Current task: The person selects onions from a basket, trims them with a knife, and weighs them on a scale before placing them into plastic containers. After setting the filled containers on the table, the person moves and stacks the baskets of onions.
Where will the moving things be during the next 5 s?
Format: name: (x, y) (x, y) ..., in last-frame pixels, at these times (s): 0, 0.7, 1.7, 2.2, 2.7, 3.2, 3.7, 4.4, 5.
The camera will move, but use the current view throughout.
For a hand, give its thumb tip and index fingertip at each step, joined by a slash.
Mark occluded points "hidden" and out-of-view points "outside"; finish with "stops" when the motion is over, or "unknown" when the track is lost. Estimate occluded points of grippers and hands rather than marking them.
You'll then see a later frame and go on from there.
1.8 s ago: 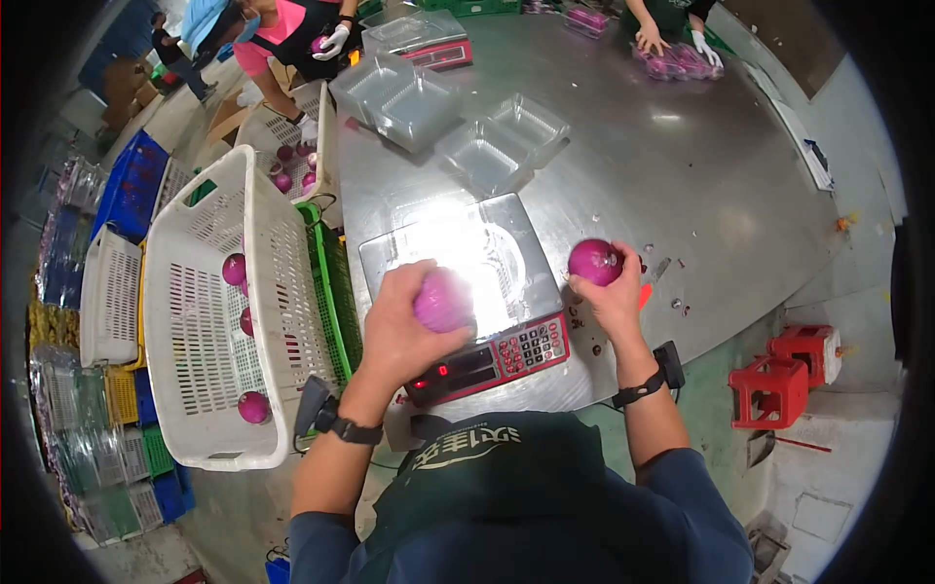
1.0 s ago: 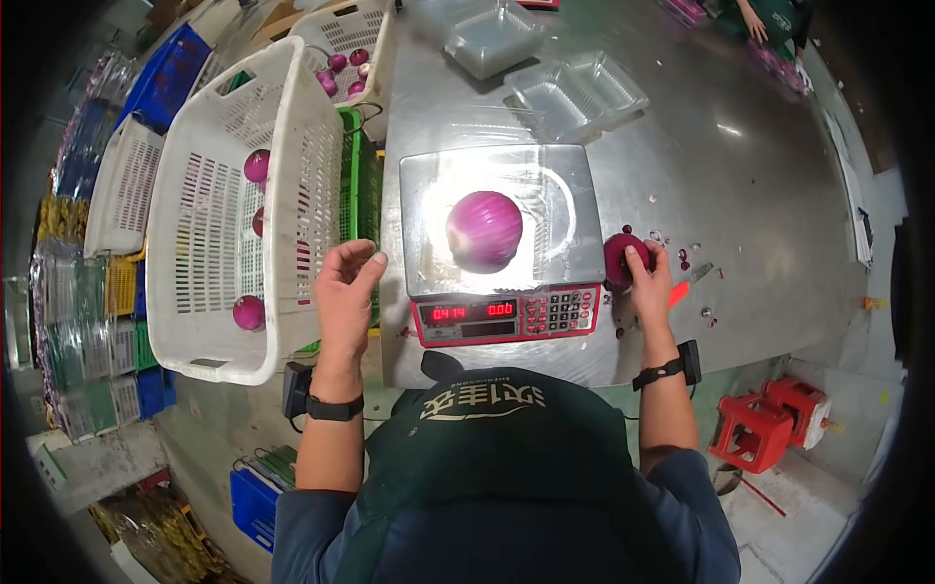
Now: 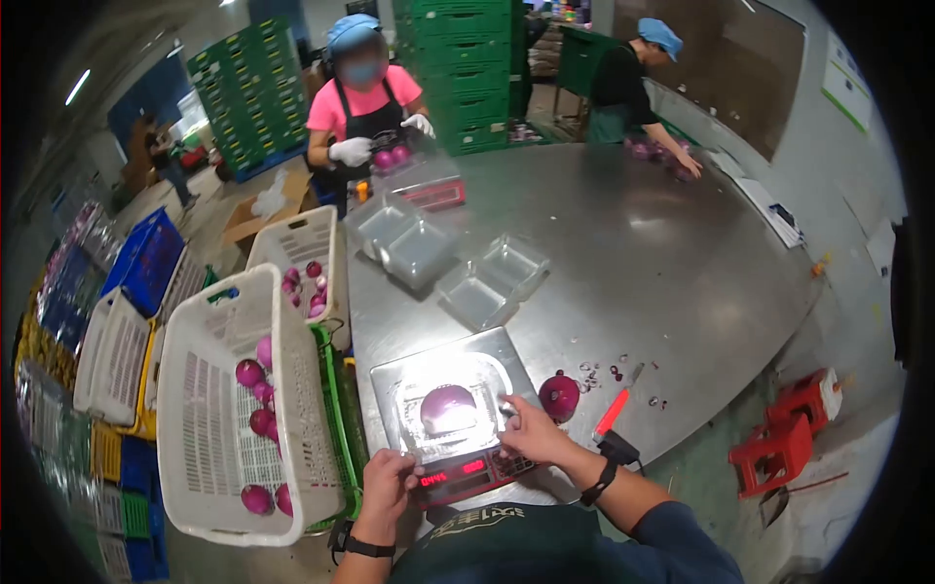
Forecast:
large purple onion: (449, 410) (518, 363) (669, 197) stops
clear plastic clamshell container: (450, 409) (515, 372) (669, 198) stops
clear plastic clamshell container: (494, 280) (494, 280) (494, 280) (492, 278) (497, 273) (499, 275) (455, 360) (443, 394) (443, 394)
large purple onion: hidden hidden hidden hidden hidden hidden (208, 376) (248, 366) (205, 356)
left hand: (409, 459)/(402, 460) (489, 411)/(480, 394) unknown
right hand: (498, 439)/(493, 404) (550, 361)/(552, 350) unknown

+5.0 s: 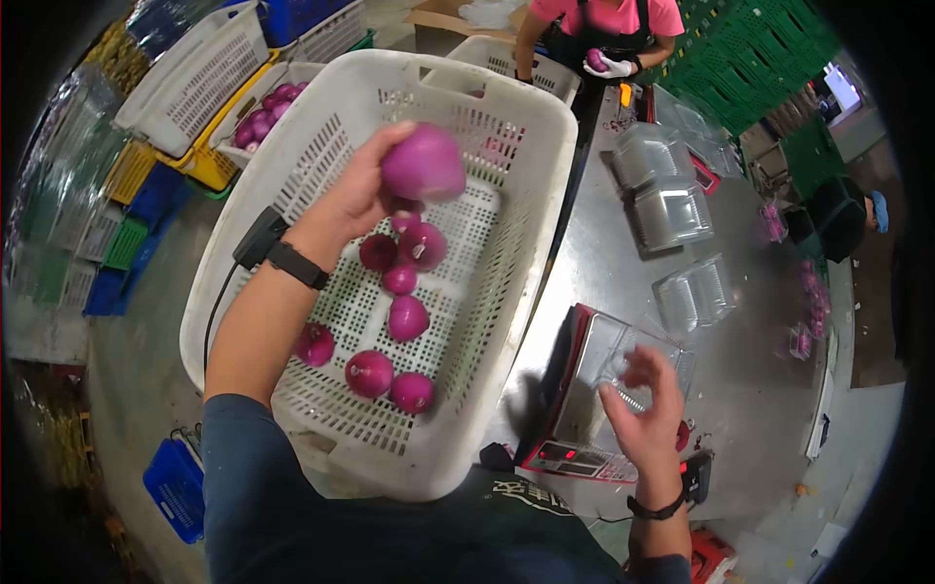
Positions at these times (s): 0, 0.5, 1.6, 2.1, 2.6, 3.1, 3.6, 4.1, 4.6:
clear plastic clamshell container: (631, 383) (631, 383) (631, 383) (631, 383) (631, 383) (631, 383) (621, 391) (621, 416) (647, 409)
large purple onion: (422, 164) (635, 392) (630, 432) (624, 427) (678, 456) (655, 434) (650, 433) (650, 433) (679, 425)
medium purple onion: (408, 317) (408, 317) (419, 307) (464, 419) (635, 457) (619, 437) (609, 436) (609, 436) (643, 423)
left hand: (408, 125)/(437, 147) (478, 288)/(472, 276) (424, 334)/(430, 292) (477, 485)/(461, 342) (633, 485)/(650, 435) (619, 455)/(641, 419) (597, 466)/(579, 424) (585, 456)/(577, 454) (619, 439)/(615, 439)
right hand: (605, 391)/(641, 349) (605, 422)/(672, 357) (668, 464)/(689, 452) (611, 439)/(646, 415) (673, 479)/(692, 432) (640, 455)/(684, 419) (682, 393)/(692, 372) (647, 475)/(658, 447) (677, 459)/(680, 439)

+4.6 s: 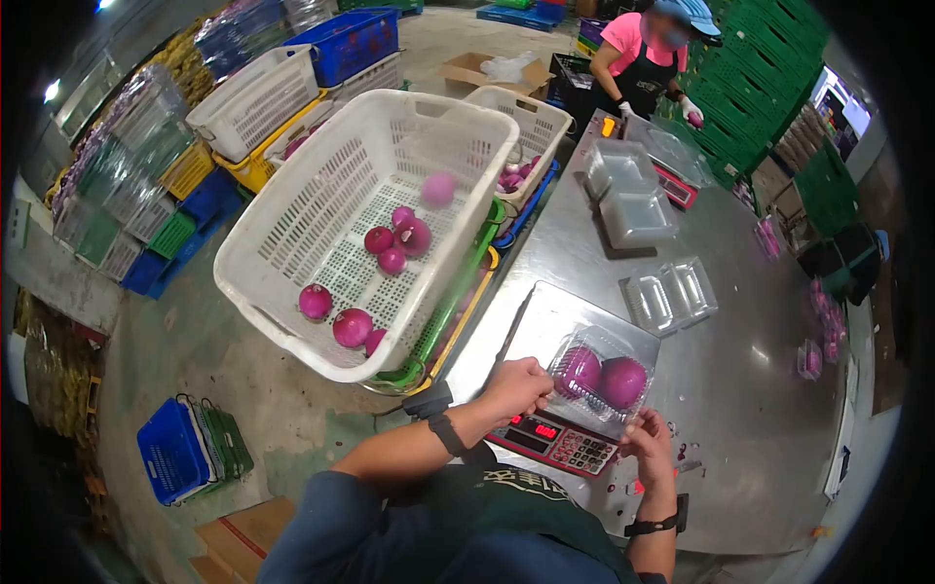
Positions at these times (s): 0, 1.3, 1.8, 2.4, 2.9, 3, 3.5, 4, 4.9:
clear plastic clamshell container: (599, 380) (806, 354) stops
clear plastic clamshell container: (669, 296) (673, 292) (664, 293) (602, 339) (587, 356) stops
small dark red onion: (378, 241) (378, 241) (381, 238) (357, 238) (372, 284) (369, 281) (368, 238) (364, 222) (353, 178)
small purple onion: (392, 260) (392, 260) (392, 260) (392, 260) (391, 269) (391, 268) (420, 220) (525, 289) (598, 372)
small light purple onion: (402, 218) (402, 218) (402, 218) (402, 218) (402, 218) (402, 218) (402, 218) (402, 218) (371, 137)
left hand: (549, 383)/(547, 385) (368, 204)/(360, 206) (382, 240)/(371, 224) (369, 218)/(370, 223) (390, 283)/(391, 263) (390, 280)/(393, 263) (393, 222)/(442, 206) (379, 216)/(389, 201) (358, 139)/(385, 151)
right hand: (629, 428)/(635, 411) (651, 305)/(652, 310) (645, 306)/(653, 309) (592, 379)/(612, 374) (535, 406)/(556, 384) (534, 390)/(556, 368) (404, 254)/(435, 188) (505, 292)/(549, 267) (587, 372)/(621, 351)

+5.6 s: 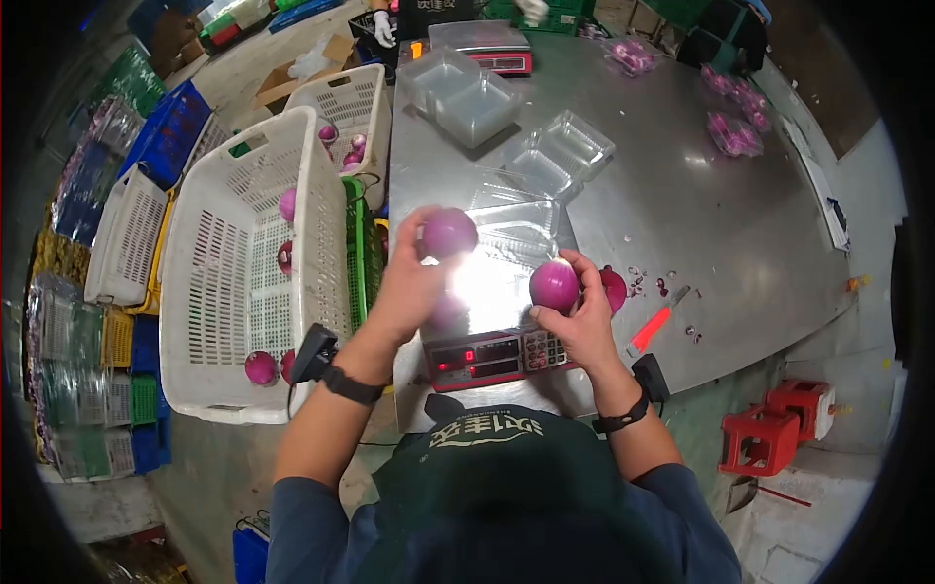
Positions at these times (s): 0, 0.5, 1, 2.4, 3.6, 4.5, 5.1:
small dark red onion: (444, 311) (482, 292) (469, 298) stops
small purple onion: (554, 286) (613, 288) (622, 297) (520, 298) (526, 292) (515, 316) (544, 351)
small light purple onion: (447, 235) (518, 289) (502, 280) stops
orange-handled knife: (657, 321) (657, 321) (657, 321) (657, 321) (653, 332) (566, 335) (572, 367)
left hand: (462, 259)/(437, 210) (504, 292)/(501, 254) (435, 271)/(421, 250) (441, 282)/(428, 257) (518, 303)/(540, 283) (515, 348)/(523, 291) (563, 386)/(560, 327)
right hand: (539, 310)/(562, 256) (597, 306)/(624, 263) (640, 291)/(619, 279) (557, 277)/(565, 261) (655, 317)/(660, 313) (566, 347)/(562, 304) (576, 365)/(574, 339)

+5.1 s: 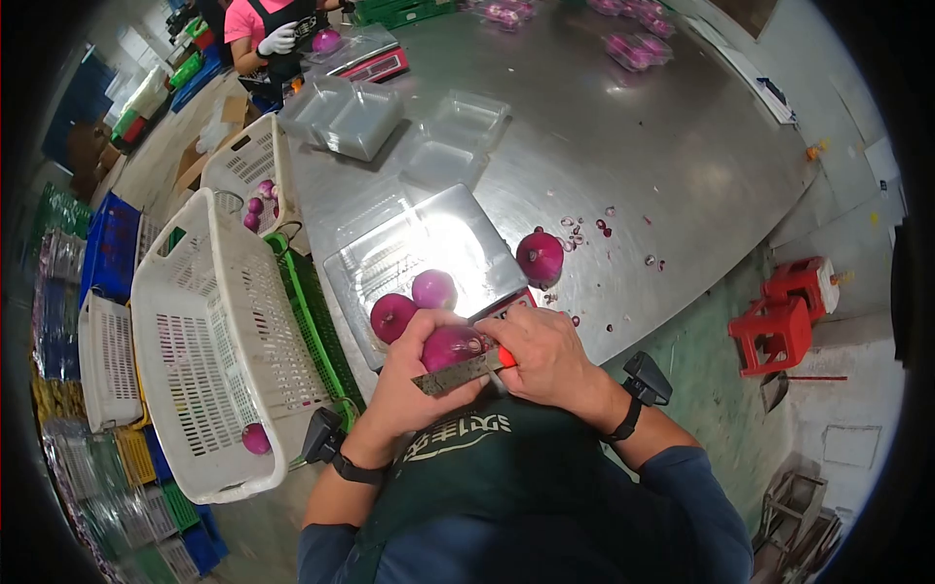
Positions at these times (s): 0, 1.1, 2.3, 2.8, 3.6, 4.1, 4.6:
clear plastic clamshell container: (402, 277) (402, 277) (402, 277) (402, 277) (404, 279) (401, 303) (414, 306)
small dark red onion: (393, 317) (393, 317) hidden (390, 332) (376, 334) stops
small purple onion: (454, 353) (482, 332) (404, 277) (429, 310) (436, 307) stops
orange-handled knife: (482, 364) (609, 258) stops
left hand: (485, 384)/(463, 324) (497, 365)/(482, 304) (438, 331)/(411, 325) (406, 328)/(385, 313) (391, 342)/(352, 328) (372, 367)/(371, 363) (380, 364)/(371, 358)
right hand: (500, 354)/(485, 330) (532, 336)/(538, 283) (389, 289)/(399, 255) (424, 324)/(426, 289) (434, 236)/(446, 210) (470, 312)/(434, 257) (477, 317)/(474, 294)

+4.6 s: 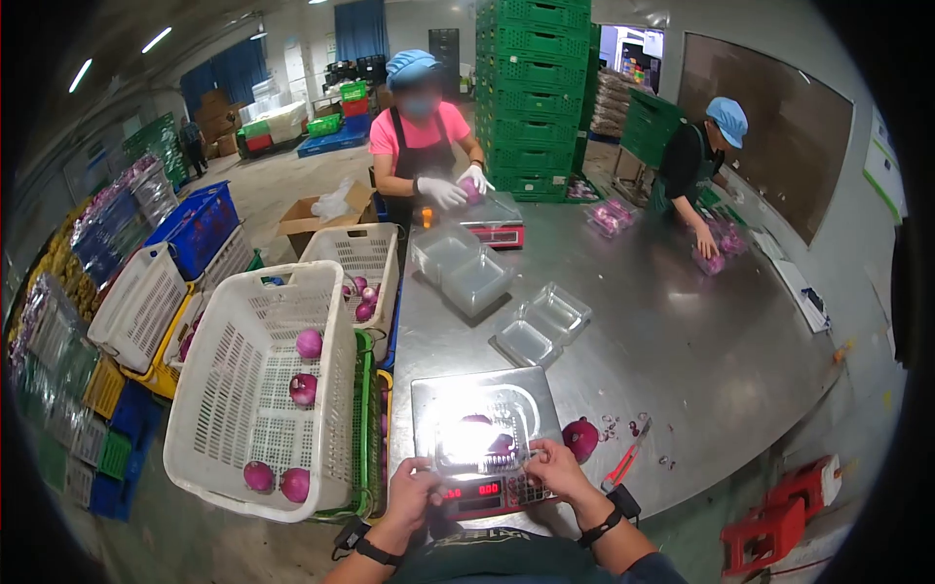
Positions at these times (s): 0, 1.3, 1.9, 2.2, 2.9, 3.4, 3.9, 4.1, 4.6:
clear plastic clamshell container: (479, 442) (477, 442) (562, 434) (615, 381) (674, 309) (692, 278) stops
small dark red onion: (459, 448) (486, 450) (586, 428) (631, 368) (677, 289) hidden hidden hidden hidden
small purple onion: (500, 448) (517, 449) (605, 437) (643, 383) (685, 307) hidden hidden hidden hidden
small light purple onion: (476, 428) (470, 427) (557, 418) (611, 373) (681, 300) hidden hidden hidden hidden
clear plastic clamshell container: (541, 326) (541, 326) (541, 326) (541, 326) (541, 326) (541, 326) (541, 320) (550, 318) (483, 401)
left hand: (438, 473)/(431, 466) (476, 448)/(452, 426) (521, 439)/(504, 417) unknown
right hand: (525, 465)/(527, 449) (522, 457)/(535, 435) (616, 427)/(612, 418) unknown

